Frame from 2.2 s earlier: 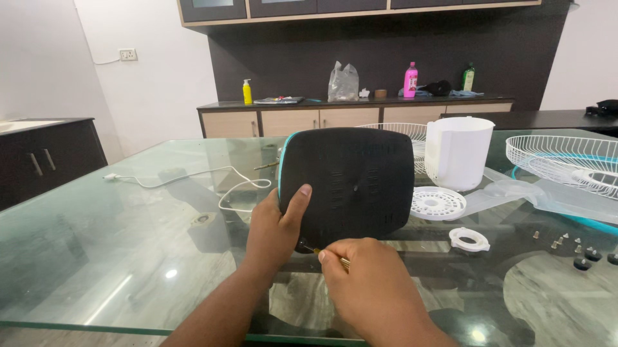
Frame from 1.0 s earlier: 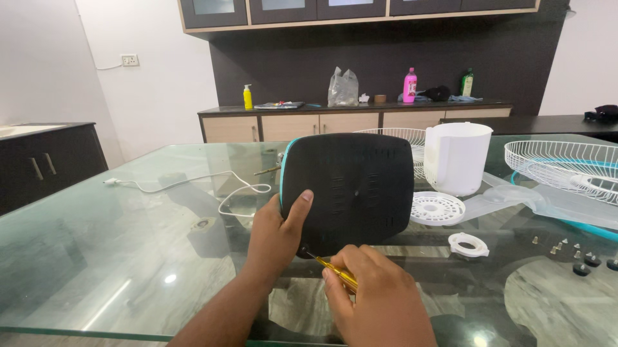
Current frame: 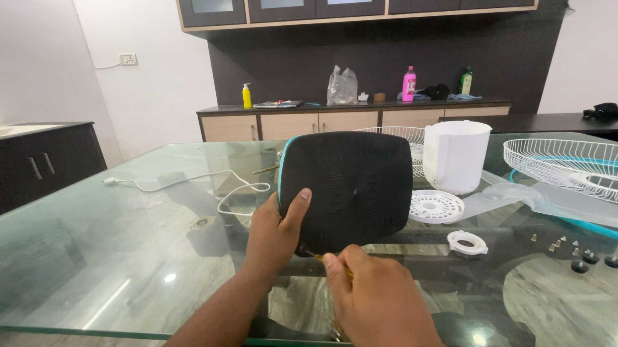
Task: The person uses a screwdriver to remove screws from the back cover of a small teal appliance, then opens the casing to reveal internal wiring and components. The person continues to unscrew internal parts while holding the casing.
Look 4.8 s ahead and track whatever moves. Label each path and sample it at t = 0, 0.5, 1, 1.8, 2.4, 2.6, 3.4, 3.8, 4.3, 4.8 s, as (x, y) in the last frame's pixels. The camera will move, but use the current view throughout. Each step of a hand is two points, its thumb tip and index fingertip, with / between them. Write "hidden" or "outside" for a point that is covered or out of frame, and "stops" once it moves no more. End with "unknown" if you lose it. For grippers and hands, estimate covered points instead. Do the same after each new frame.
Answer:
yellow screwdriver: (335, 266) (333, 270) (334, 271) (337, 265) (337, 270) (335, 267) (331, 240) (317, 246) (306, 243) (303, 244)
right hand: (333, 262)/(345, 280) (322, 271)/(328, 257) (322, 273)/(323, 263) (334, 265)/(341, 259) (334, 266)/(336, 262) (333, 273)/(331, 261) (316, 259)/(343, 273) (308, 253)/(313, 247) (303, 254)/(314, 249) (309, 263)/(310, 245)

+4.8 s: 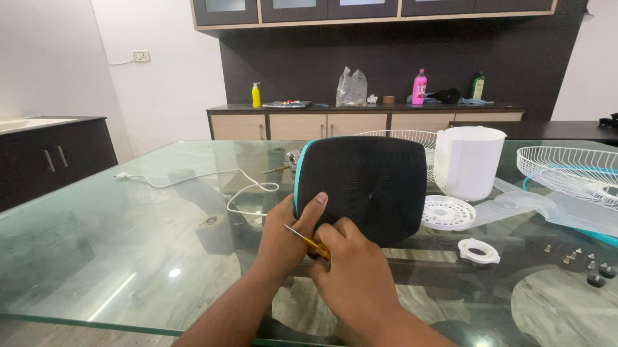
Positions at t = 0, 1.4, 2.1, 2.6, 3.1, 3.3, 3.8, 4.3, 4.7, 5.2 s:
yellow screwdriver: (312, 244) (366, 238) (528, 249) outside (555, 229) (522, 217) (435, 186) (412, 207) stops
black vented cover plate: (362, 195) (362, 195) (368, 194) (368, 197) (350, 201) (363, 199) (356, 200) (337, 199) stops
teal fan base casing: (298, 171) (296, 168) (294, 165) (289, 157) (269, 147) (272, 145) (276, 140) (306, 139) (350, 146) (350, 146)
left hand: (320, 197)/(318, 214) (318, 194)/(314, 205) (311, 195)/(305, 208) (304, 193)/(288, 187) (275, 192)/(257, 175) (274, 196)/(251, 165) (265, 197)/(247, 166) (273, 195)/(252, 167) (278, 196)/(252, 177) (273, 190)/(252, 174)
right hand: (318, 263)/(319, 246) (354, 241)/(361, 240) (598, 248)/(596, 257) (605, 252)/(600, 258) (614, 254)/(609, 257) (607, 247)/(604, 249) (421, 188)/(422, 191) (393, 211)/(403, 199) (398, 214)/(411, 209) (399, 211)/(414, 212)

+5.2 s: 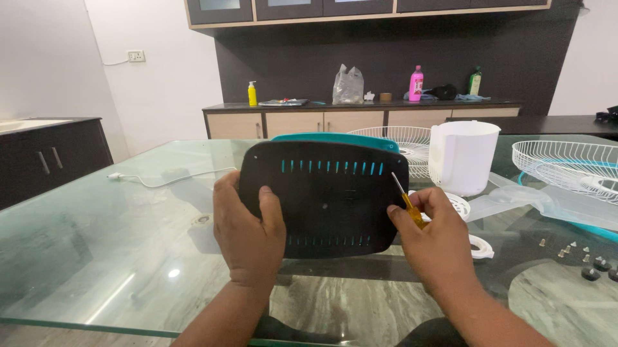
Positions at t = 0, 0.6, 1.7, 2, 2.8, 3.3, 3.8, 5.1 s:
yellow screwdriver: (409, 204) (379, 226) (359, 275) (377, 248) (364, 267) (366, 263) (380, 233) (319, 189)
black vented cover plate: (323, 200) (292, 215) (191, 280) (125, 270) (137, 243) (120, 250) stops
teal fan base casing: (334, 139) (334, 139) (334, 139) (321, 195) (325, 198) (330, 195) (327, 195) (319, 205)
left hand: (264, 190)/(242, 174) (208, 186)/(206, 178) (95, 294)/(105, 289) (42, 304)/(55, 300) (100, 275)/(78, 308) (206, 192)/(184, 193) (273, 186)/(283, 182) (293, 193)/(293, 194)
right hand: (392, 209)/(408, 209) (363, 228)/(373, 219) (362, 270)/(333, 251) (356, 243)/(344, 228) (352, 267)/(342, 253) (358, 265)/(345, 253) (359, 223)/(354, 229) (327, 194)/(329, 200)

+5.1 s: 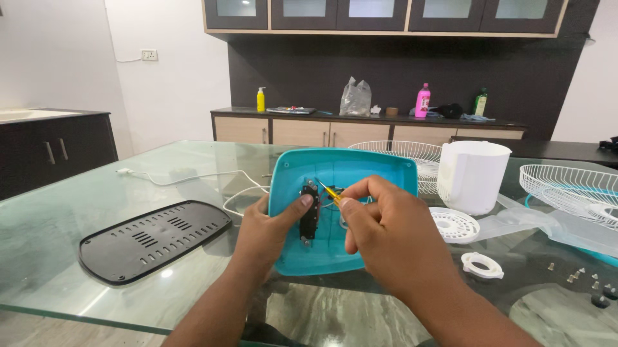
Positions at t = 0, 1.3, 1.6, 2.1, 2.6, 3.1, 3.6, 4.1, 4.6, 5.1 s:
yellow screwdriver: (335, 196) (332, 200) (332, 199) (332, 199) (343, 199) (344, 198) (340, 197) (343, 195) (351, 194) (350, 195)
right hand: (343, 201)/(343, 207) (340, 193)/(338, 213) (341, 192)/(339, 212) (340, 195)/(340, 215) (327, 197)/(335, 195) (330, 188)/(352, 210) (321, 196)/(334, 196) (329, 194)/(341, 196) (337, 180)/(343, 206) (339, 203)/(332, 194)

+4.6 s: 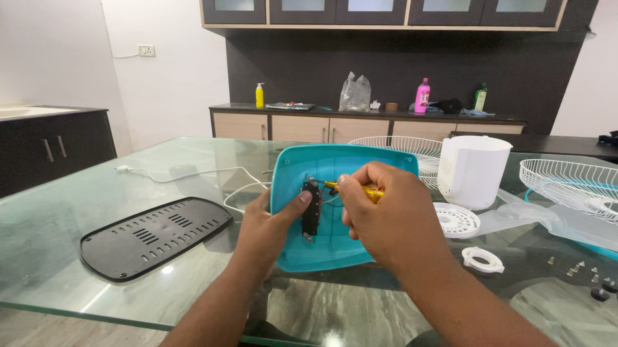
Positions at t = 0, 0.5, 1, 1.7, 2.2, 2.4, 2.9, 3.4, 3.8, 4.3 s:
yellow screwdriver: (352, 190) (352, 191) (353, 191) (351, 192) (350, 192) (339, 188) (349, 191) stops
right hand: (339, 176)/(345, 202) (340, 199)/(334, 190) (341, 188)/(345, 190) (337, 182)/(340, 201) (347, 203)/(337, 187) (344, 171)/(354, 168) (333, 192)/(344, 188) (334, 188)/(346, 191) (331, 189)/(343, 176) (333, 193)/(338, 186)

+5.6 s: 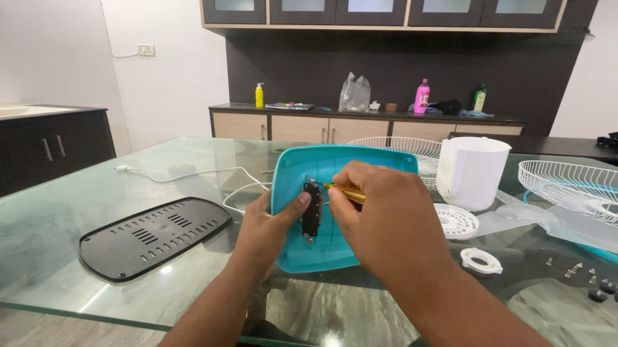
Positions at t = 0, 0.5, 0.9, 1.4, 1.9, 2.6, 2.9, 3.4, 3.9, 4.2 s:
yellow screwdriver: (346, 192) (349, 194) (344, 196) (343, 198) (355, 200) (354, 202) (355, 204) (389, 210) (424, 211) (422, 208)
small silver screw: (312, 180) (312, 180) (312, 180) (312, 180) (312, 180) (315, 179) (318, 182) (352, 199) (388, 218) (381, 222)
left hand: (305, 197)/(307, 194) (305, 197)/(305, 194) (305, 197)/(308, 195) (305, 197)/(307, 195) (304, 196)/(306, 194) (312, 189)/(311, 171) (311, 184)/(314, 176) (320, 182)/(321, 175) (386, 223)/(385, 212) (376, 224)/(380, 220)
right hand: (331, 192)/(340, 189) (332, 184)/(354, 204) (323, 193)/(339, 190) (326, 201)/(337, 194) (323, 187)/(329, 186) (323, 190)/(328, 192) (324, 195)/(328, 193) (373, 223)/(369, 211) (392, 227)/(393, 206) (385, 233)/(387, 216)

